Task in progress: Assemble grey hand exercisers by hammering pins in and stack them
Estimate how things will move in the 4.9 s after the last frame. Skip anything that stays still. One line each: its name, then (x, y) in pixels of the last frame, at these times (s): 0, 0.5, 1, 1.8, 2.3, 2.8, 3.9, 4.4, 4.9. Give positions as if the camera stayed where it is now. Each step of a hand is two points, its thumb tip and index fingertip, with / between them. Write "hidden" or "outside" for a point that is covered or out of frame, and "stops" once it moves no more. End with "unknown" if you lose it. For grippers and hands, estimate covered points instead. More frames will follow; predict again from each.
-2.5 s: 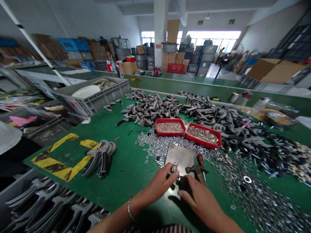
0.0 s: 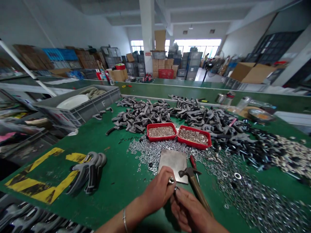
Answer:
wooden-handled claw hammer: (197, 189) (199, 184) (201, 181) (202, 183) (204, 182) (200, 173) stops
grey exerciser half with spring: (173, 186) (171, 164) (171, 164) (170, 163) (171, 165) (172, 164) hidden hidden hidden
left hand: (173, 177)/(175, 177) (187, 141)/(187, 141) (190, 135)/(189, 133) (167, 157)/(165, 159) (172, 156)/(170, 159) (179, 168)/(173, 154) (179, 135)/(181, 134) (203, 129)/(200, 127) (196, 120)/(197, 115)

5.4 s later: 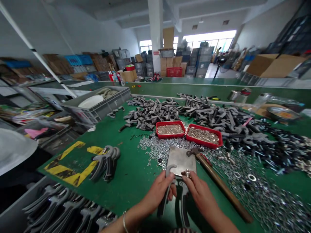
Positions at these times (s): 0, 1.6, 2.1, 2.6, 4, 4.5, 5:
wooden-handled claw hammer: (216, 179) (216, 179) (216, 179) (216, 179) (199, 159) (207, 174) (215, 189)
grey exerciser half with spring: (184, 197) (176, 158) (176, 158) (176, 158) (183, 166) (181, 166) (176, 164)
grey hooked exerciser half: (167, 186) (178, 173) (178, 173) (178, 173) (179, 164) (181, 162) (184, 173)
left hand: (173, 173)/(176, 177) (199, 136)/(195, 135) (198, 132)/(198, 133) (197, 130)/(199, 130) (184, 172)/(183, 162) (181, 169)/(177, 153) (178, 169)/(177, 159)
right hand: (185, 177)/(182, 178) (201, 135)/(201, 136) (204, 131)/(201, 131) (191, 154)/(191, 157) (202, 166)/(197, 160) (208, 176)/(203, 176) (207, 161)/(210, 162)

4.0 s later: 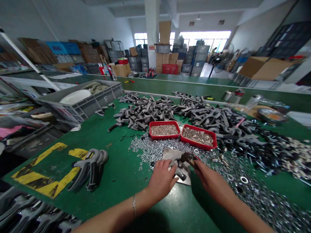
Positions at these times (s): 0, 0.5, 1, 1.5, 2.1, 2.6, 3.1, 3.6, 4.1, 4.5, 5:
wooden-handled claw hammer: (194, 164) (202, 180) (210, 195) stops
red-handled screwdriver: (201, 163) (201, 163) (198, 161) (185, 156) (175, 150) (185, 151) hidden hidden hidden (202, 158) (202, 158)
grey exerciser half with spring: (178, 172) (175, 172) (170, 169) (168, 169) (168, 169) (168, 169) (167, 175) (167, 175) (167, 177) (167, 179) (165, 183)
grey hooked exerciser half: (173, 168) (175, 166) (179, 178) stops
left hand: (179, 178)/(178, 166) (176, 175)/(172, 157) (172, 175)/(171, 163) (171, 177)/(170, 165) (172, 176)/(171, 166) (174, 178)/(171, 166) (162, 131)/(160, 128) (157, 130)/(158, 131) (170, 164)/(170, 166) (172, 168)/(172, 167) (174, 167)/(172, 166)
right hand: (197, 171)/(192, 164) (203, 182)/(198, 182) (202, 165)/(204, 166) (180, 156)/(180, 158) (172, 153)/(175, 156) (181, 156)/(181, 159) (177, 135)/(178, 137) (165, 131)/(166, 130) (172, 139)/(174, 139) (189, 168)/(190, 168) (188, 171)/(189, 173)

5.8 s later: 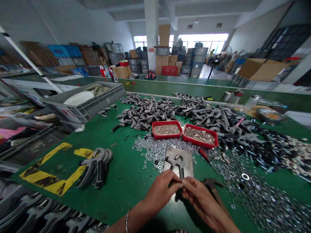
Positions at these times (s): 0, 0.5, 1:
left hand: (181, 184)/(180, 185) (182, 184)/(180, 179) (177, 170)/(175, 172)
right hand: (183, 180)/(182, 184) (183, 179)/(183, 187) (184, 166)/(186, 171)

